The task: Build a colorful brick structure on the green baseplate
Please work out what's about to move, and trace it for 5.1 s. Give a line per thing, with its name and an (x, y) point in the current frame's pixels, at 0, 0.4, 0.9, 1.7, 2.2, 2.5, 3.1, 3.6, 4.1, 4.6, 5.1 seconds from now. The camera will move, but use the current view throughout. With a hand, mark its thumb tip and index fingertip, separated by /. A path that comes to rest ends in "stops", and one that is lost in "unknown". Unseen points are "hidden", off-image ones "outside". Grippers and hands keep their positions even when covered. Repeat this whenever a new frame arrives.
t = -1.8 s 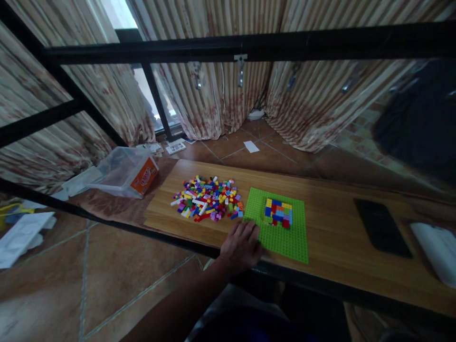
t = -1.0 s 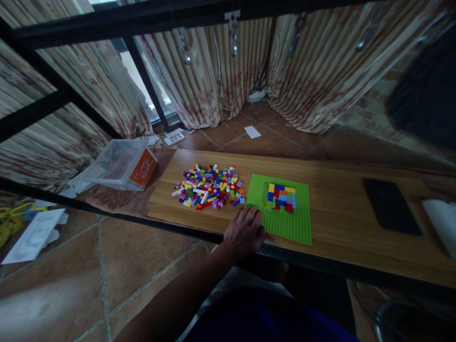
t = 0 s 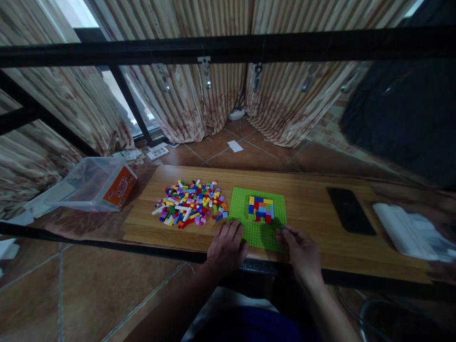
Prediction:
dark green brick: (279, 231) (277, 221) (274, 222) (276, 222) (276, 220) (278, 221) (280, 219) (280, 217) (281, 216) (280, 219) (278, 220)
right hand: (283, 229)/(283, 227) (277, 221)/(276, 223) (274, 221)/(274, 223) (277, 221)/(273, 223) (276, 219)/(273, 222) (275, 218)/(273, 222) (275, 216)/(272, 221) (275, 216)/(272, 220) (274, 217)/(272, 220) (275, 219)/(272, 223) (274, 221)/(273, 223)

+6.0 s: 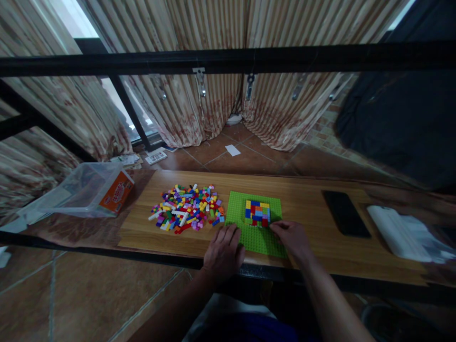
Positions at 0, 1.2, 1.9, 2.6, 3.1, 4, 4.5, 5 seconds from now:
dark green brick: (271, 225) (260, 212) stops
orange brick: (222, 210) (222, 210) (222, 210) (222, 210) (222, 210) (224, 213) (225, 214) (271, 219)
left hand: (242, 248)/(242, 232) (243, 249)/(243, 233) (243, 251)/(242, 234) (247, 259)/(247, 239) stops
right hand: (270, 224)/(269, 228) (264, 224)/(269, 228) (265, 225)/(273, 221) (275, 225)/(279, 219) (249, 215)/(243, 210) (229, 215)/(224, 213) (226, 215)/(222, 214) (272, 221)/(269, 217)

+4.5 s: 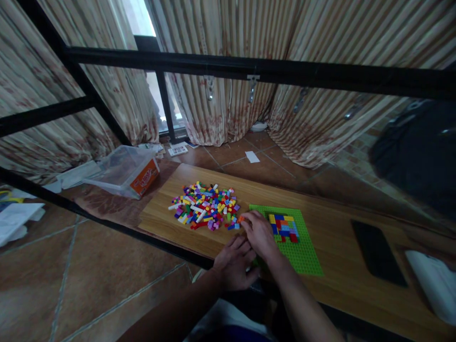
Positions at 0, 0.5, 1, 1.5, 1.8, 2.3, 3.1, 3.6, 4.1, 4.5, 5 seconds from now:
orange brick: (242, 219) (290, 236) (286, 233) (284, 229) stops
light blue brick: (237, 226) (237, 226) (237, 226) (237, 226) (237, 226) (237, 226) (237, 226) (237, 226) (236, 225) (268, 233) (283, 228)
right hand: (243, 221)/(239, 219) (291, 239)/(287, 234) (291, 235)/(288, 228) (289, 228)/(294, 224) (289, 227)/(294, 224) (287, 228)/(294, 222) (276, 235)/(273, 229) (239, 229)/(236, 225) (238, 227)/(235, 223) (270, 237)/(268, 231) (284, 233)/(284, 229)

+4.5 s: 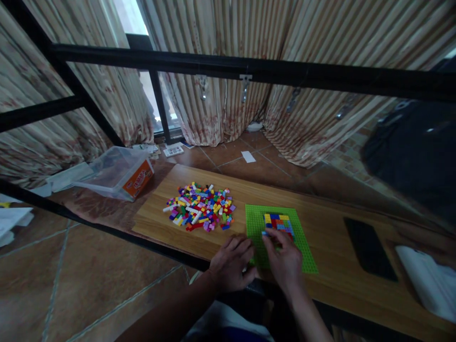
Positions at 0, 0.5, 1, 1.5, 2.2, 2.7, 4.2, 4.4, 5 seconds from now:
light blue brick: (264, 234) (279, 228) (277, 230) (292, 243) (282, 233) stops
right hand: (266, 237)/(264, 232) (280, 233)/(280, 229) (278, 231)/(278, 228) (293, 243)/(293, 242) (285, 239)/(286, 237) (285, 247)/(285, 239) (287, 231)/(291, 226) (287, 231)/(291, 226) (224, 218)/(225, 213)

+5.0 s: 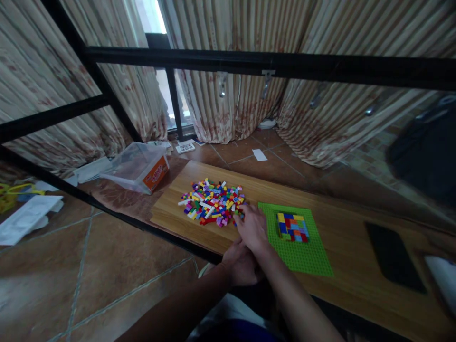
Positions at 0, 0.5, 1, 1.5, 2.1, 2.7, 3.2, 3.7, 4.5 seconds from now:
lime green brick: hidden (238, 210) (294, 235) (308, 243) (303, 244) (295, 235) stops
right hand: (237, 214)/(238, 209) (239, 212)/(234, 209) (294, 237)/(292, 231) (311, 248)/(308, 241) (306, 250)/(303, 238) (294, 239)/(293, 227) (293, 240)/(288, 226) (295, 238)/(287, 232) (297, 239)/(292, 234)

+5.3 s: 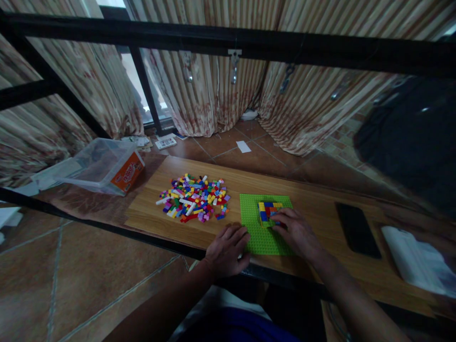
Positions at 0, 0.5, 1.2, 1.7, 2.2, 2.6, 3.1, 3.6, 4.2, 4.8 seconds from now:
dark blue brick: (220, 217) (220, 217) (220, 217) (220, 217) (220, 217) (220, 217) (222, 217) (223, 217) (282, 223) (272, 214)
right hand: (275, 226)/(270, 222) (275, 226)/(270, 222) (282, 220)/(287, 213) (274, 220)/(284, 212) (298, 218)/(294, 214) (279, 222)/(276, 217) (222, 219)/(218, 217) (223, 219)/(219, 220) (285, 230)/(283, 228) (273, 216)/(273, 214)

